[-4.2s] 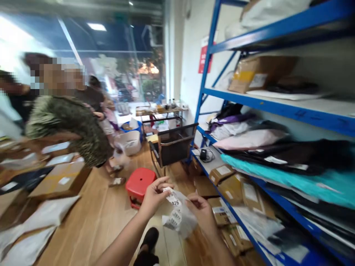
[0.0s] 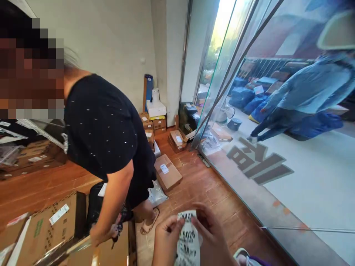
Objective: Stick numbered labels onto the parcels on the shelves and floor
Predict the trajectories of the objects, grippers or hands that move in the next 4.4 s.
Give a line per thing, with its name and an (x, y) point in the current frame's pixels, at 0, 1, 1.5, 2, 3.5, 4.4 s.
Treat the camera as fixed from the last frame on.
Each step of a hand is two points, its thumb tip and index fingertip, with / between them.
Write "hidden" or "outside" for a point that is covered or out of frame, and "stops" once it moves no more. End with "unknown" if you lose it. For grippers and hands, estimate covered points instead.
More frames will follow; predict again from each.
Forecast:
strip of numbered labels: (188, 240) (179, 170) (175, 194) hidden (156, 213) (147, 207)
number label 5025: (187, 216) (177, 167) (172, 192) (175, 184) hidden hidden
number label 5026: (189, 236) (180, 172) (175, 194) hidden (159, 200) hidden
number label 5027: (189, 251) hidden hidden hidden (155, 210) (145, 203)
left hand: (182, 215)/(185, 221) (176, 167)/(178, 175) (173, 190)/(176, 196) unknown
right hand: (192, 215)/(190, 205) (179, 165)/(180, 167) (172, 188)/(175, 191) (175, 182)/(177, 184) (158, 201)/(158, 199) (144, 202)/(145, 202)

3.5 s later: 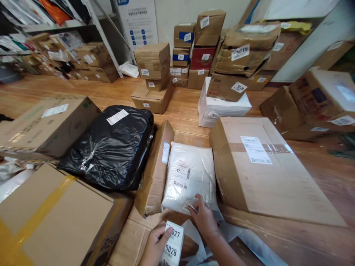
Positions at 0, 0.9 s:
strip of numbered labels: (172, 245) (158, 208)
number label 5027: (175, 233) (159, 193)
left hand: (171, 227)/(173, 240) (158, 188)/(159, 190)
right hand: (190, 208)/(190, 202) (156, 192)/(159, 191)

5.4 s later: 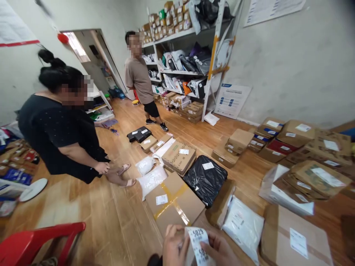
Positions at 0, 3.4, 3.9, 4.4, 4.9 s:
strip of numbered labels: (200, 248) hidden (151, 161) (153, 163) (153, 166)
number label 5029: (197, 234) (167, 162) (171, 163) stops
number label 5030: (204, 258) hidden (155, 159) (155, 162) (157, 162)
right hand: (197, 241)/(193, 239) (168, 160)/(168, 162) (155, 160)/(158, 160) (155, 161)/(157, 162) (157, 161)/(158, 163)

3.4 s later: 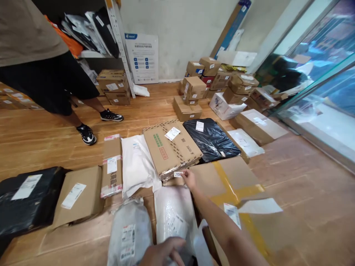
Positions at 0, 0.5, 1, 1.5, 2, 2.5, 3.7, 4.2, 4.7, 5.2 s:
strip of numbered labels: hidden (165, 218) (172, 213) (171, 216) (180, 222) (166, 211) hidden (137, 237) (133, 240) (93, 255)
number label 5030: hidden (166, 202) (172, 203) (168, 199) (177, 179) hidden hidden hidden hidden hidden
number label 5031: hidden (165, 214) (172, 214) (170, 208) (179, 211) (165, 198) (143, 183) stops
number label 5032: hidden (166, 230) (169, 226) (173, 223) (179, 227) (162, 213) hidden hidden (122, 231) (103, 204)
number label 5033: hidden hidden hidden hidden hidden (165, 218) hidden (138, 232) (132, 233) (102, 237)
right hand: (181, 169)/(182, 173) (173, 201)/(171, 193) (173, 205)/(173, 199) (169, 197)/(168, 197) (176, 175)/(178, 178) (165, 192)/(163, 193) (142, 183)/(140, 183) (132, 198)/(134, 196) (124, 226)/(126, 217) (112, 197)/(113, 198)

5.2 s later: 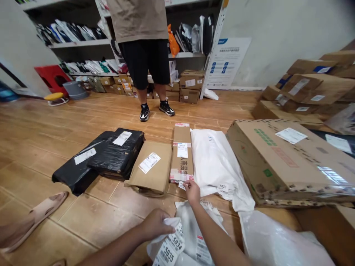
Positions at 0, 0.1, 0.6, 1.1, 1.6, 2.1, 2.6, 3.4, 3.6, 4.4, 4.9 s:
strip of numbered labels: (171, 248) (169, 240) (160, 217) (178, 200) hidden hidden hidden (167, 197) (163, 201) (152, 229) (124, 241)
number label 5032: (183, 185) (183, 184) (181, 185) (182, 155) (182, 137) (187, 135) (183, 137) stops
number label 5033: (185, 229) (174, 225) (165, 205) hidden hidden hidden hidden (170, 194) (168, 190) (152, 204) (134, 214)
left hand: (177, 230)/(171, 231) (170, 228)/(163, 231) (160, 205)/(158, 210) (173, 203)/(178, 194) (173, 200)/(180, 196) (172, 200)/(180, 194) (175, 205)/(180, 194) (167, 196)/(171, 198) (166, 190)/(169, 199) (153, 208)/(154, 209) (133, 213)/(127, 227)

